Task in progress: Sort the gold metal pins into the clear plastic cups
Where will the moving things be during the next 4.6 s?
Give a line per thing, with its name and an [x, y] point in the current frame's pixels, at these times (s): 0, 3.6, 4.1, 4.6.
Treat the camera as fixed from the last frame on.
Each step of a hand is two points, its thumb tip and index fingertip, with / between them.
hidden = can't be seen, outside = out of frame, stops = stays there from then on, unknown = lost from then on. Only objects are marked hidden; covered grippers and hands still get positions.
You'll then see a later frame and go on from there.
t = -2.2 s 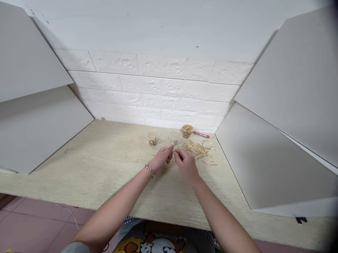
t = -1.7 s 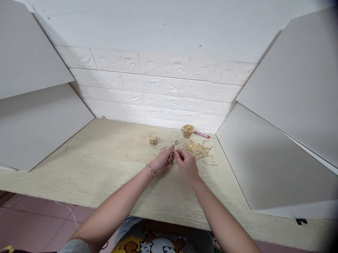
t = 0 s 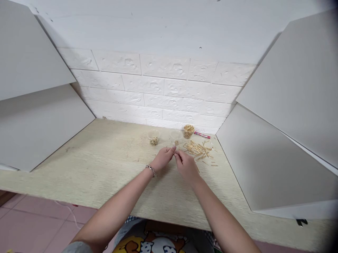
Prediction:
left hand: [177, 146]/[170, 158] [180, 151]/[179, 150] [180, 150]/[177, 151] [176, 146]/[175, 149]

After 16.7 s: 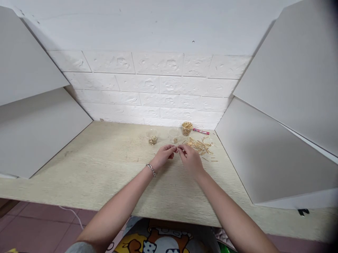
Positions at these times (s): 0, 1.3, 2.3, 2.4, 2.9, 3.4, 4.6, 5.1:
left hand: [178, 148]/[178, 152] [178, 147]/[178, 150] [178, 148]/[178, 151] [178, 148]/[178, 151] [175, 144]/[172, 154] [177, 146]/[176, 154] [154, 155]/[156, 155] [159, 154]/[159, 156]

